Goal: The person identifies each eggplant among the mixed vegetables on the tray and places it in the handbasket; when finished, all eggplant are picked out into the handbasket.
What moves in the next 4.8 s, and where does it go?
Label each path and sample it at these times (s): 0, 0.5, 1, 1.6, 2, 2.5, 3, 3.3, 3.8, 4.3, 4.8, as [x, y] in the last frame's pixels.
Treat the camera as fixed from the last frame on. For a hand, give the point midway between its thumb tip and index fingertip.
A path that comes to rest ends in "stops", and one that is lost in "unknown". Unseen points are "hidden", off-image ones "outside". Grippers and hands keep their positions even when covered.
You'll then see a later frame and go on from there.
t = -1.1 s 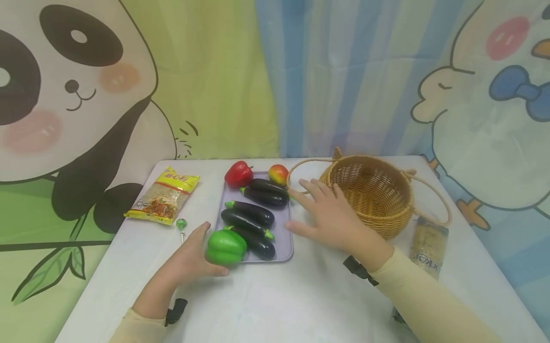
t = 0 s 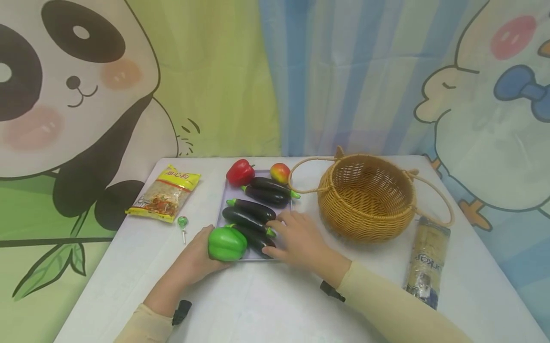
dark purple eggplant: [257, 240] [257, 240] [257, 241] [257, 238] [260, 227] [265, 216] [274, 206] [279, 198] [306, 184] [335, 173] [356, 174]
right hand: [263, 239] [258, 246] [258, 247] [264, 242] [269, 232] [278, 221] [286, 214] [294, 207] [319, 194] [347, 182] [368, 183]

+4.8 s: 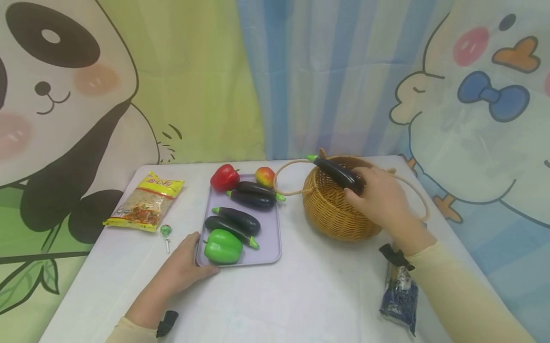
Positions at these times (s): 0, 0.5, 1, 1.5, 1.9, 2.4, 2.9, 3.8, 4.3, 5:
dark purple eggplant: [339, 174] [348, 176] [353, 178] [348, 183] [343, 184] [341, 186] [340, 190] [339, 200] stops
right hand: [350, 182] [359, 183] [366, 187] [361, 189] [357, 190] [353, 189] [355, 200] [350, 192] [318, 172] [270, 197]

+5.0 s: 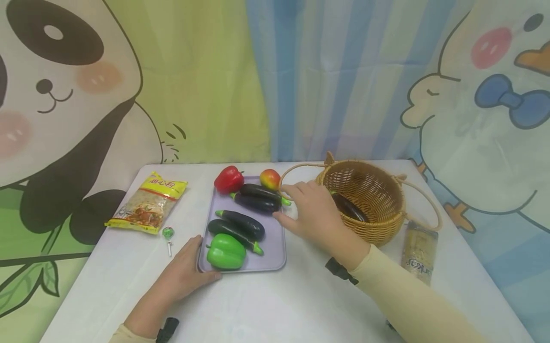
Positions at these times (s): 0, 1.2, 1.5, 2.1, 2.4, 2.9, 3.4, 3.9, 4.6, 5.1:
dark purple eggplant: [234, 232] [234, 232] [233, 233] [233, 233] [233, 233] [239, 233] [248, 230] [255, 222] [281, 197] [298, 187]
right hand: [276, 202] [249, 242] [249, 244] [249, 245] [252, 245] [260, 244] [268, 240] [277, 234] [302, 210] [318, 201]

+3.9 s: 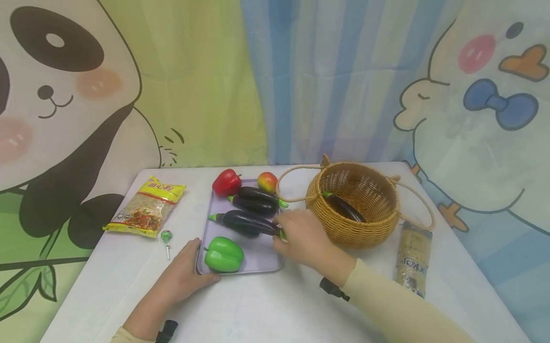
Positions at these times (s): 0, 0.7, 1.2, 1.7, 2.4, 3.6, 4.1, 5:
dark purple eggplant: [253, 223] [278, 198] [295, 189] [311, 183] [342, 179] [344, 194] [341, 201] hidden
right hand: [274, 235] [298, 211] [315, 201] [331, 196] [362, 192] [363, 205] [359, 210] [354, 207]

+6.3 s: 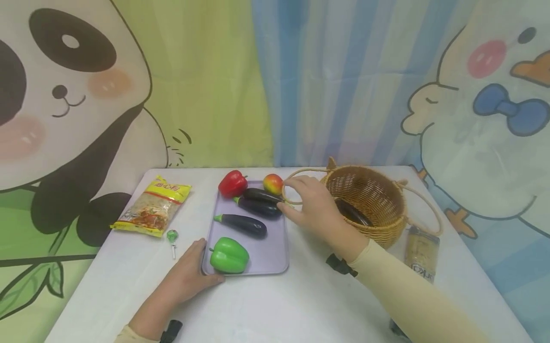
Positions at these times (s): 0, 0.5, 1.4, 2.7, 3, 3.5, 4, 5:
dark purple eggplant: [243, 225] [243, 225] [243, 224] [249, 225] [252, 227] [260, 224] [265, 221] [295, 202]
right hand: [279, 195] [260, 209] [252, 224] [259, 229] [262, 231] [270, 228] [275, 226] [307, 210]

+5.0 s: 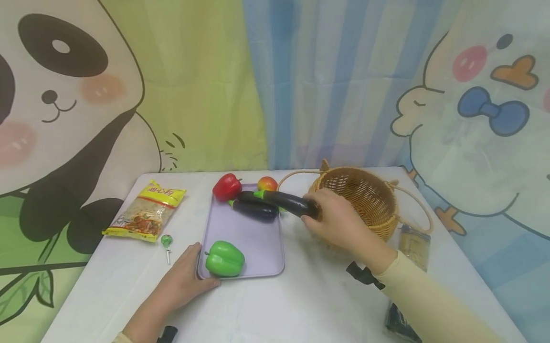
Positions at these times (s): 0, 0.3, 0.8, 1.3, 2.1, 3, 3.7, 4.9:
dark purple eggplant: [290, 203] [302, 198] [320, 190] [337, 186] [356, 188] [351, 194] [343, 203] hidden
right hand: [301, 211] [313, 206] [332, 198] [350, 194] [369, 197] [362, 199] [354, 208] [332, 184]

